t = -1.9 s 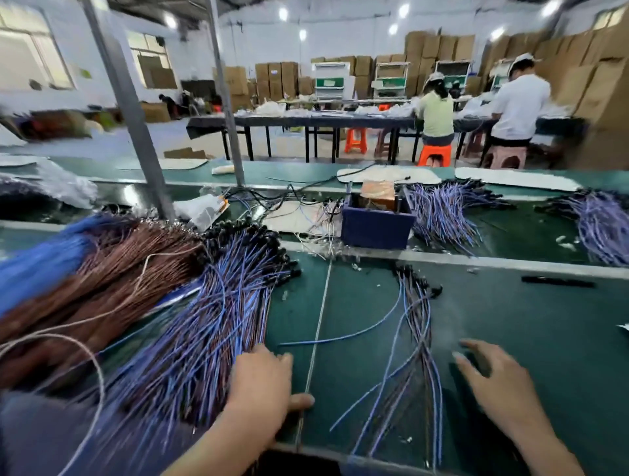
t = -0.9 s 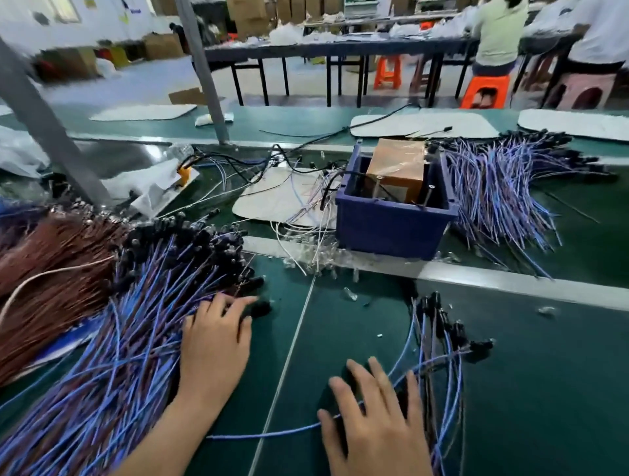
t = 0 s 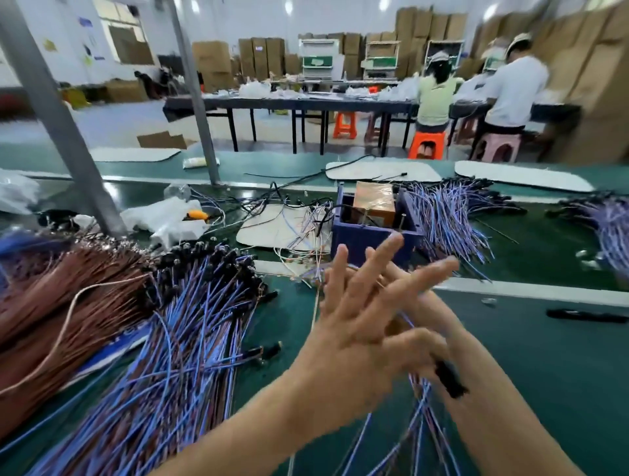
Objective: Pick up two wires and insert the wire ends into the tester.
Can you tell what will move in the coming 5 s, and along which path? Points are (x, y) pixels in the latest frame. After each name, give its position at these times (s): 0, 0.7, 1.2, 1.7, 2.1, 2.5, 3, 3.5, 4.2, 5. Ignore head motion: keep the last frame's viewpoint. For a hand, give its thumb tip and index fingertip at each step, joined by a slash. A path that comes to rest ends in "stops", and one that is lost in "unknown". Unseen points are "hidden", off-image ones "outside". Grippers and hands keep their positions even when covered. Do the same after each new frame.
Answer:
blue and brown wire pair with bulb socket: (411, 326) (388, 303) (384, 292) (397, 302) (406, 308) (405, 308) (404, 312) (405, 320) (408, 338) hidden
blue and brown wire pair with bulb socket: hidden hidden hidden hidden hidden hidden hidden hidden (221, 357) (201, 378)
left hand: (418, 334)/(445, 318) (396, 204)/(408, 199) (387, 224)/(390, 217) (362, 234)/(371, 220) (350, 243)/(362, 232) (347, 244)/(360, 234) (346, 244)/(359, 235) (346, 239)/(360, 231) (358, 303)/(375, 289) (264, 357)/(270, 336)

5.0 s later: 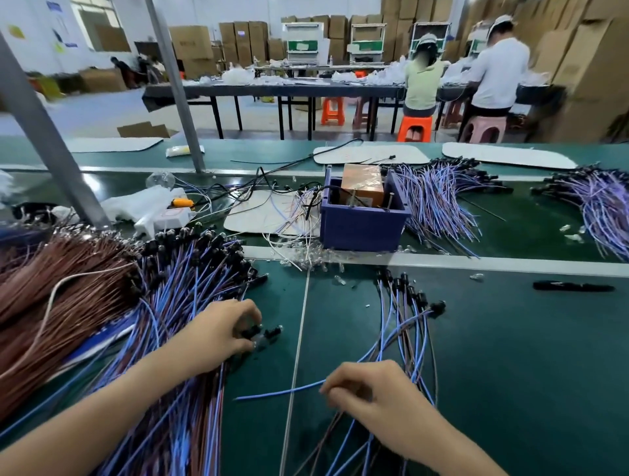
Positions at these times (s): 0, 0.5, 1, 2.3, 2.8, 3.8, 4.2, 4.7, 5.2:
blue and brown wire pair with bulb socket: (192, 363) (320, 303) (375, 237) (385, 231) (350, 255) (304, 284) (302, 285) (307, 300) (310, 311)
left hand: (255, 340)/(260, 320) (349, 306)/(365, 295) (330, 273)/(365, 266) (391, 196)/(401, 190) (369, 197)/(378, 209) (322, 219)/(332, 229) (319, 221)/(329, 231) (318, 227)/(328, 234) (315, 228)/(328, 235)
right hand: (332, 393)/(321, 401) (305, 269)/(292, 271) (370, 191)/(354, 192) (407, 185)/(397, 195) (401, 198)/(400, 192) (401, 227)/(393, 221) stops

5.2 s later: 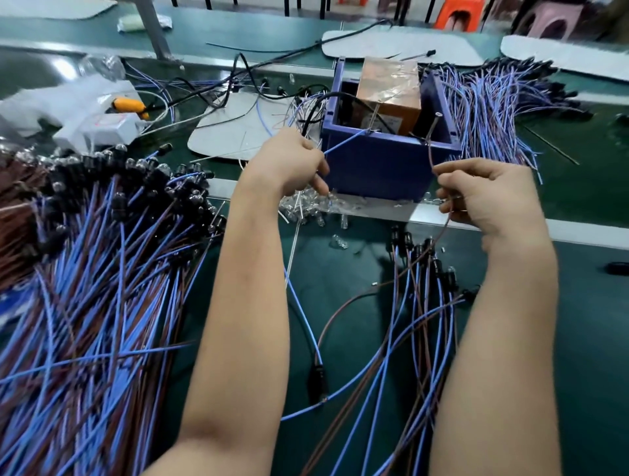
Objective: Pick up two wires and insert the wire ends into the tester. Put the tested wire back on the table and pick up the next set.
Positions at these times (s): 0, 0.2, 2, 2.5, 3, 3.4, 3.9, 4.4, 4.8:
blue and brown wire pair with bulb socket: (292, 290) (293, 289) (287, 265) (325, 312) (382, 384) hidden hidden hidden hidden
blue and brown wire pair with bulb socket: (84, 361) (84, 361) (84, 361) (84, 361) (120, 371) (153, 365) (460, 433) (426, 314) (417, 322)
left hand: (310, 163)/(328, 175) (311, 158)/(328, 171) (306, 134)/(319, 148) unknown

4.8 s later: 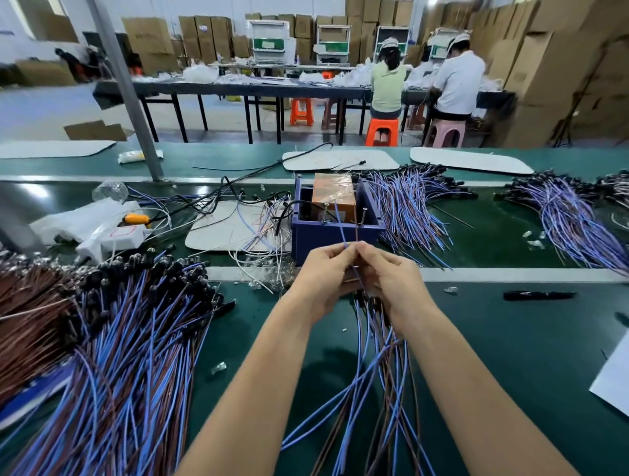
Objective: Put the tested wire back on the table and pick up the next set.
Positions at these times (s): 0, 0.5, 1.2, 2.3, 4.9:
blue and brown wire pair with bulb socket: (364, 329) (331, 346) (320, 339) (321, 343) hidden
left hand: (360, 248)/(373, 252) (314, 250)/(321, 240) (309, 228)/(316, 237) (310, 230)/(316, 239) (243, 313)/(258, 298)
right hand: (356, 245)/(348, 246) (381, 250)/(382, 243) (381, 249)/(375, 240) (377, 246)/(370, 239) (264, 324)/(239, 357)

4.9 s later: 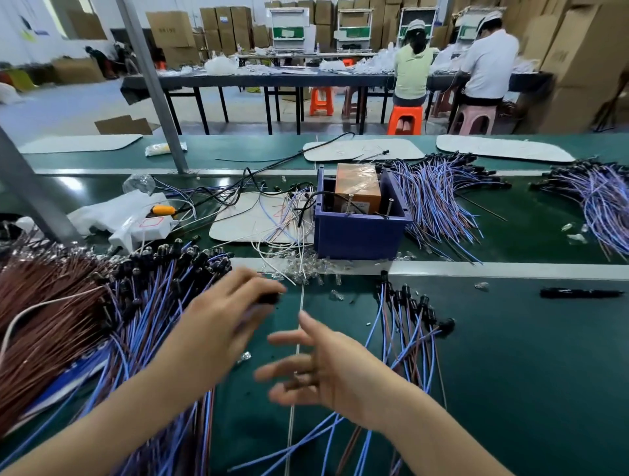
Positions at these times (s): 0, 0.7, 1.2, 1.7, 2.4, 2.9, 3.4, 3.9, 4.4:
blue and brown wire pair with bulb socket: (201, 343) (410, 343) (402, 288) (396, 303) (392, 316) (392, 322) (393, 325) (408, 292) (458, 313)
right hand: (289, 316)/(264, 348) (397, 271)/(390, 254) (372, 239)/(364, 231) (390, 218)/(390, 220) (401, 237)/(391, 231) (397, 239)/(386, 230) (396, 239)/(386, 230) (434, 200)/(442, 181) (476, 316)/(491, 315)

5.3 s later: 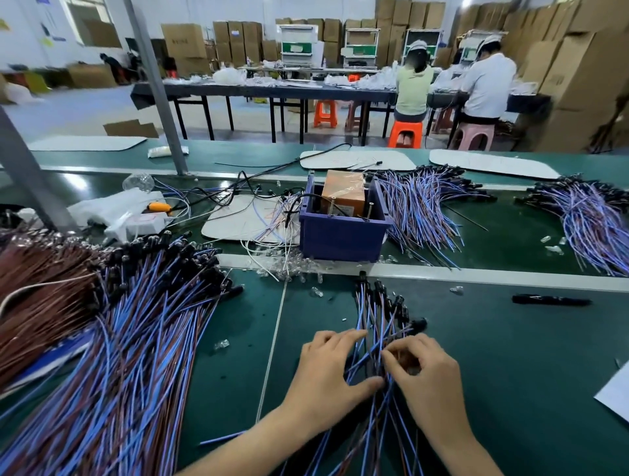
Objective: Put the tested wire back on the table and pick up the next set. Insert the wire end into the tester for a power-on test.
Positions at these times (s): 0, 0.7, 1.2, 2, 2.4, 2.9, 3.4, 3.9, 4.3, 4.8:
blue and brown wire pair with bulb socket: hidden (160, 349) (253, 233) (371, 332) (349, 316) (358, 312) (350, 323) (335, 173) (317, 313) (343, 310)
left hand: (385, 375)/(370, 322) (200, 305)/(200, 295) (283, 193)/(289, 181) (351, 267)/(368, 262) (348, 245)/(359, 243) (341, 231)/(351, 230) (330, 227)/(336, 231) (287, 60)/(301, 65) (310, 233)/(324, 243) (338, 225)/(345, 234)
right hand: (379, 360)/(383, 358) (369, 364)/(378, 360) (403, 344)/(373, 359) (362, 333)/(345, 352) (337, 290)/(336, 276) (375, 243)/(373, 236) (379, 239)/(372, 233) (456, 105)/(464, 89) (392, 247)/(389, 237) (373, 240)/(369, 234)

